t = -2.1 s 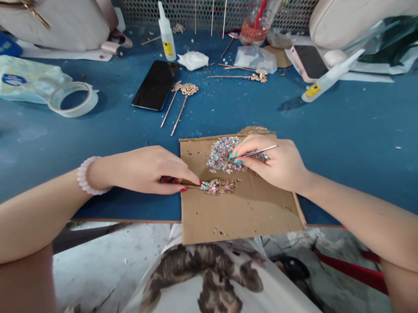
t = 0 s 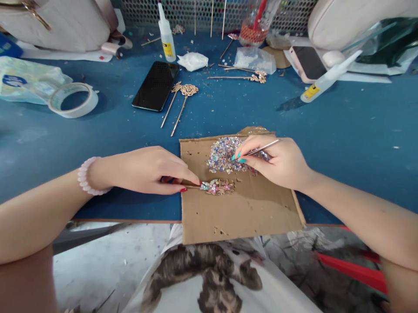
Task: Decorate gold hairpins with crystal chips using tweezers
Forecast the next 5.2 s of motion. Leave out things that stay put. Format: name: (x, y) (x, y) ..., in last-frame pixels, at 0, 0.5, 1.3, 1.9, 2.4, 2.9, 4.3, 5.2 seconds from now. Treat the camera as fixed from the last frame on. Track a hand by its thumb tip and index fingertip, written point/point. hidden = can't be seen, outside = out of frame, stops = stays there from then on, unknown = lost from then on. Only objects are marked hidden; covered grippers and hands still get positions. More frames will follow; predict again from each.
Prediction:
metal tweezers: (255, 151) (258, 151) (277, 160) (275, 161) (273, 161) (271, 165) (268, 162) (266, 166)
right hand: (239, 155)/(237, 158) (240, 156)/(238, 158) (259, 168)/(259, 169) (258, 168)/(259, 169) (258, 167)/(257, 169) (256, 171)/(255, 172) (253, 170)/(252, 170) (251, 174)/(250, 172)

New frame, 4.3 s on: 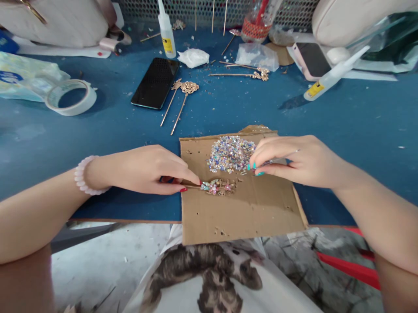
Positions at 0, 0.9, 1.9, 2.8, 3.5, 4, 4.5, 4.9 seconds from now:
metal tweezers: (270, 162) (268, 166) (266, 165) (260, 166) (259, 164) (254, 169) (252, 170) (264, 160)
right hand: (255, 170)/(254, 170) (253, 174)/(252, 172) (250, 174)/(252, 173) (244, 173)/(246, 174) (243, 171)/(245, 172) (236, 176)/(238, 177) (234, 177)/(238, 178) (241, 170)/(244, 170)

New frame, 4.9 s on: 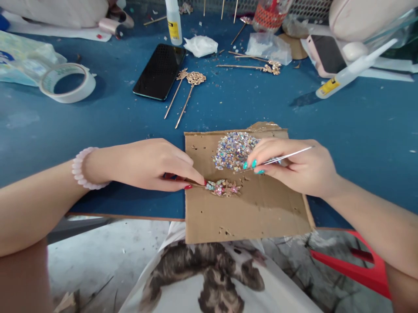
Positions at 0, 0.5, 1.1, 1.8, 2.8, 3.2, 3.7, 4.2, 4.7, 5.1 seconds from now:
metal tweezers: (277, 159) (272, 155) (270, 148) (269, 150) (271, 142) (268, 138) (260, 138) stops
right hand: (251, 169)/(254, 169) (250, 161)/(251, 163) (252, 154)/(251, 155) (249, 155)/(247, 156) (250, 147)/(248, 150) (247, 143)/(246, 146) (246, 142)/(244, 144) stops

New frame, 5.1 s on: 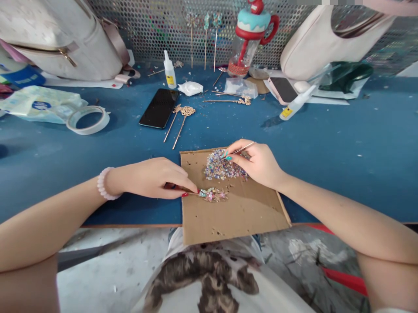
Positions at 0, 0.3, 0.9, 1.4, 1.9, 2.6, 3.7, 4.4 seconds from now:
metal tweezers: (236, 151) (239, 151) (250, 143) (241, 145) (246, 142) (249, 143) stops
right hand: (228, 154)/(227, 157) (229, 154)/(228, 157) (234, 145)/(236, 149) (229, 149)/(229, 151) (234, 145)/(234, 148) (238, 148)/(236, 149) stops

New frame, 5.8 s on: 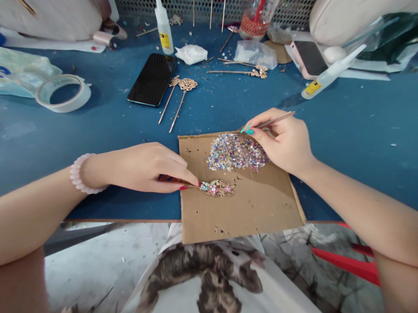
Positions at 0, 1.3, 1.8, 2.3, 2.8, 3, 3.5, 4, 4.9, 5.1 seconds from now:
metal tweezers: (265, 124) (260, 122) (260, 124) (264, 157) (254, 173) (254, 173) (254, 173) (254, 175) (257, 168) (257, 169)
right hand: (247, 129)/(247, 130) (244, 129)/(244, 129) (243, 129)/(244, 129) (240, 164)/(241, 165) (235, 179)/(237, 180) (234, 179)/(236, 180) (234, 179)/(237, 181) (235, 180)/(237, 184) (240, 172)/(241, 178) (239, 171)/(240, 177)

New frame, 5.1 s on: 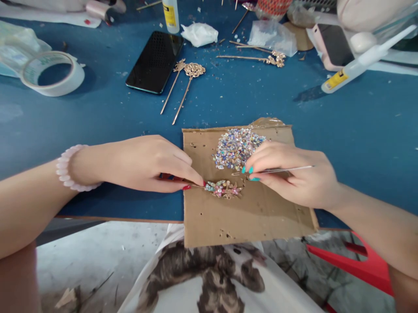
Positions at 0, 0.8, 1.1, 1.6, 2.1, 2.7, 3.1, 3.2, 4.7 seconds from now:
metal tweezers: (272, 170) (283, 161) (284, 161) (280, 157) (282, 154) (274, 155) (274, 154) (273, 154) (270, 164)
right hand: (251, 172)/(252, 179) (258, 165)/(261, 169) (256, 166)/(261, 169) (256, 161)/(259, 166) (255, 160)/(257, 162) (250, 157)/(251, 161) (250, 158)/(250, 161) (249, 157)/(250, 161) (249, 172)/(252, 172)

